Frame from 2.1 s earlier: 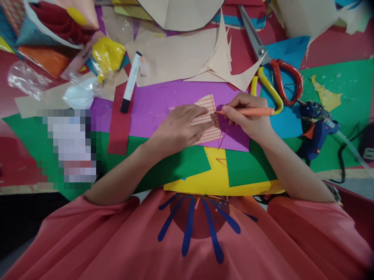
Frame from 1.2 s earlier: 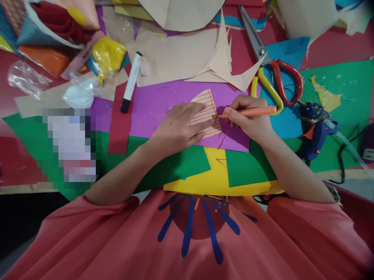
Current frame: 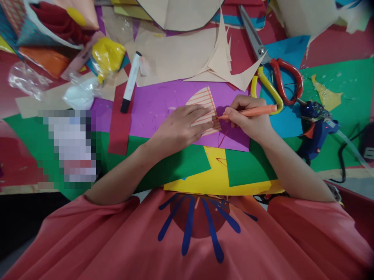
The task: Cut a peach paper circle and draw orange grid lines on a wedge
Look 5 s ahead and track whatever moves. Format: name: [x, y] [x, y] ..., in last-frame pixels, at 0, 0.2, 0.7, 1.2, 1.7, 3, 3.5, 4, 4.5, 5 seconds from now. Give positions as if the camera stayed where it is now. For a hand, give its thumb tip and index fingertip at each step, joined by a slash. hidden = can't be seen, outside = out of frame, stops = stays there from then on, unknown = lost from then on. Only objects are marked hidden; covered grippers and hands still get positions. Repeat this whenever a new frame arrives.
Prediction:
orange marker: [248, 113] [249, 114] [249, 114] [248, 117] [261, 106] [275, 104] [253, 108] [251, 109] [251, 110] [255, 109]
peach paper wedge with orange lines: [202, 114] [202, 113] [202, 113] [202, 113] [204, 116] [204, 125] [211, 133] [211, 133] [211, 133] [211, 130]
left hand: [204, 129]/[215, 125] [204, 130]/[214, 124] [204, 130]/[214, 124] [205, 129]/[213, 124] [205, 133]/[216, 127] [202, 132]/[211, 129] [209, 141]/[216, 128] stops
right hand: [221, 109]/[231, 119] [222, 114]/[233, 122] [223, 114]/[235, 122] [222, 119]/[237, 126] [238, 94]/[231, 103] [274, 76]/[250, 89] [227, 100]/[236, 110] [225, 101]/[236, 113] [226, 102]/[236, 114] [229, 100]/[237, 114]

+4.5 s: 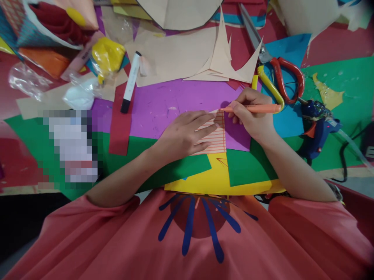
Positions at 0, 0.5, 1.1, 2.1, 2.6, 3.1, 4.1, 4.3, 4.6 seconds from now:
peach paper wedge with orange lines: [212, 133] [211, 130] [211, 127] [209, 123] [208, 122] [208, 119] [205, 114] stops
left hand: [208, 141]/[218, 129] [208, 139]/[217, 124] [207, 135]/[217, 124] [206, 132]/[216, 125] stops
right hand: [226, 101]/[236, 113] [229, 99]/[238, 113] [223, 103]/[232, 114] [224, 105]/[231, 114] [225, 103]/[235, 115] [223, 106]/[227, 115] [221, 105]/[230, 117] [220, 106]/[228, 117] [218, 109]/[232, 119]

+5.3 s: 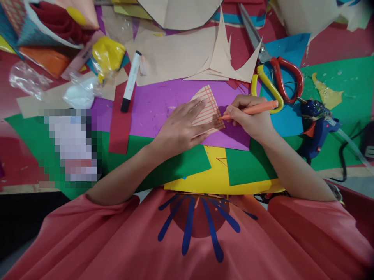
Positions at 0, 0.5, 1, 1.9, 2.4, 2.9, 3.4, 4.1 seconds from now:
orange marker: [250, 110] [250, 112] [259, 105] [251, 95] [252, 94] [251, 94] [249, 97] [257, 98]
peach paper wedge with orange lines: [205, 114] [205, 114] [206, 115] [215, 130] [214, 130] [214, 130] [215, 124] [215, 121]
left hand: [205, 131]/[211, 124] [206, 132]/[212, 124] [205, 134]/[213, 128] [210, 143]/[219, 130] [211, 144]/[219, 130] [210, 143]/[219, 129] [209, 140]/[219, 126] [208, 138]/[217, 125]
right hand: [220, 108]/[232, 119] [223, 114]/[233, 122] [233, 98]/[233, 111] [215, 92]/[234, 104] [216, 94]/[235, 106] [215, 96]/[236, 107] [215, 94]/[235, 106] [218, 92]/[234, 107]

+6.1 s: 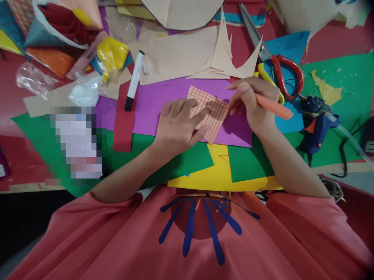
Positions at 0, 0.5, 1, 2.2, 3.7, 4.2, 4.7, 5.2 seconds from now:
orange marker: [264, 102] [249, 109] [261, 100] [249, 103] [249, 100] [248, 100] [246, 97] [245, 96]
peach paper wedge with orange lines: [207, 114] [225, 113] [225, 118] stops
left hand: [207, 126]/[211, 109] [220, 151]/[226, 137] [207, 126]/[211, 122] [208, 128]/[212, 126] [211, 223]/[235, 230] [210, 133]/[217, 123] stops
right hand: [237, 82]/[227, 92] [220, 101]/[215, 92] [237, 84]/[227, 94] [216, 101]/[235, 109] [222, 93]/[231, 104] [221, 93]/[232, 105] [218, 94]/[231, 104] [218, 89]/[230, 101]

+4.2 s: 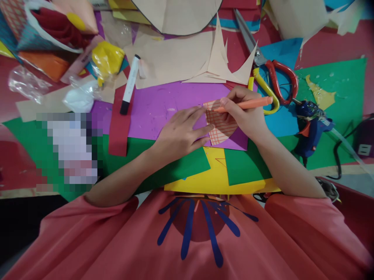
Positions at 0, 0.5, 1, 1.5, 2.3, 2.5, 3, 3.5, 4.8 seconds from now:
orange marker: [244, 105] [241, 102] [241, 101] [239, 98] [243, 97] [245, 97] [246, 98] [239, 103] [239, 107]
peach paper wedge with orange lines: [221, 121] [220, 122] [220, 122] [220, 122] [221, 121] [221, 121] [221, 121] [215, 114] [215, 111]
left hand: [206, 137]/[213, 126] [206, 136]/[214, 126] [205, 136]/[214, 126] [204, 134]/[213, 127] [204, 133]/[214, 126] [204, 133]/[213, 126] [204, 134]/[214, 127] [201, 129]/[208, 121] [201, 128]/[208, 124]
right hand: [217, 98]/[227, 109] [214, 98]/[227, 109] [214, 94]/[226, 106] [211, 94]/[224, 102] [219, 89]/[228, 100] [220, 93]/[230, 103] [221, 97]/[230, 105] [213, 97]/[223, 105] [211, 103]/[227, 112]

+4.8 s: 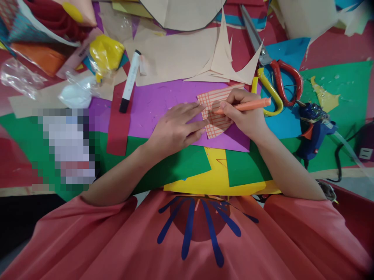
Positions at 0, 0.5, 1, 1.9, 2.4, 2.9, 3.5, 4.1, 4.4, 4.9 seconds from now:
orange marker: [243, 107] [245, 108] [246, 108] [245, 109] [244, 112] [260, 102] [253, 101] [252, 100] [252, 101] [255, 104]
peach paper wedge with orange lines: [217, 111] [217, 105] [217, 105] [217, 105] [217, 105] [219, 110] [223, 122] [223, 122] [222, 122] [221, 117]
left hand: [203, 128]/[209, 124] [204, 129]/[209, 123] [204, 130]/[210, 124] [203, 130]/[208, 124] [203, 130]/[208, 124] [203, 133]/[209, 128] [205, 139]/[210, 137] [205, 139]/[210, 137] [206, 140]/[210, 137] [203, 135]/[209, 132]
right hand: [214, 103]/[230, 113] [221, 101]/[233, 113] [218, 104]/[232, 115] [220, 109]/[233, 118] [219, 114]/[235, 120] [234, 93]/[236, 105] [221, 92]/[231, 103] [222, 95]/[232, 105] [224, 95]/[232, 106] [225, 93]/[233, 106]

